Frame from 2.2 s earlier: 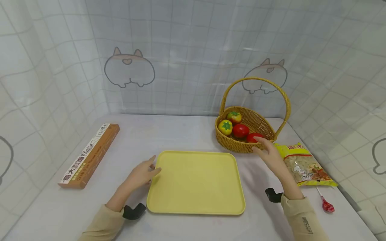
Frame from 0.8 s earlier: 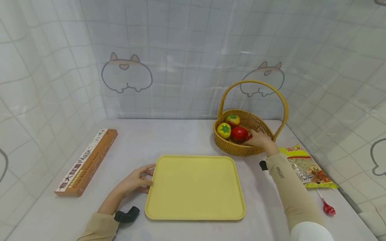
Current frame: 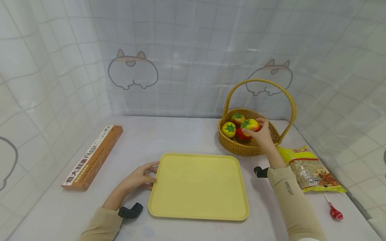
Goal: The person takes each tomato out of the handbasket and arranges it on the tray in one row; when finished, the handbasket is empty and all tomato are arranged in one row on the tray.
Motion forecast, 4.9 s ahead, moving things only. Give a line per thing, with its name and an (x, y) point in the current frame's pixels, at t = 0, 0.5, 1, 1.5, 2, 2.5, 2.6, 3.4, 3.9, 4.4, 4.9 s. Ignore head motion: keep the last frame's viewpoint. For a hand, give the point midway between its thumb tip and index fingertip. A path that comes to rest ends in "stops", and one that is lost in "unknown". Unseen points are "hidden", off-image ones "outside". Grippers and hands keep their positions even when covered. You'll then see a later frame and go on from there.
red and yellow tomato: (251, 127) (234, 131) (212, 138) (183, 148) (170, 161) stops
right hand: (246, 124) (230, 126) (206, 135) (174, 145) (160, 159) (161, 156) (163, 154) (197, 134) (215, 125) (227, 124) (225, 128)

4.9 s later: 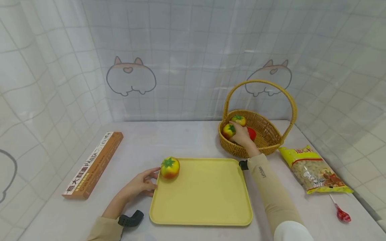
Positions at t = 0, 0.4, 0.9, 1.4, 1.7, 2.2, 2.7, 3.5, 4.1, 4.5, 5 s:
red and yellow tomato: (229, 131) (230, 132) (230, 126) (224, 127) (213, 137) (199, 151) (193, 165) (190, 167) stops
right hand: (225, 130) (226, 131) (226, 124) (219, 125) (208, 136) (194, 149) (186, 163) (186, 162) (207, 143) (224, 128) (238, 122)

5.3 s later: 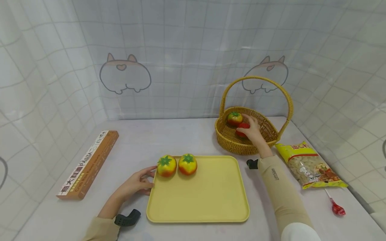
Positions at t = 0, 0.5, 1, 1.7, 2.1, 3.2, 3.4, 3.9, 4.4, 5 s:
red and yellow tomato: (243, 130) (242, 129) (245, 124) (234, 119) (228, 123) (207, 157) (205, 163) stops
right hand: (236, 121) (234, 127) (240, 121) (231, 115) (227, 121) (199, 155) (197, 160) (196, 164) (197, 158) (212, 139)

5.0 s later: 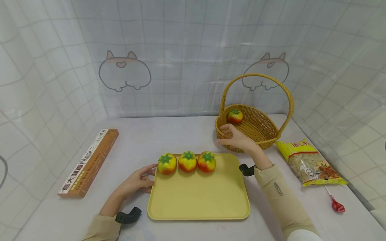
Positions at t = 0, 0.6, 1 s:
right hand: (215, 135) (225, 112) (232, 104)

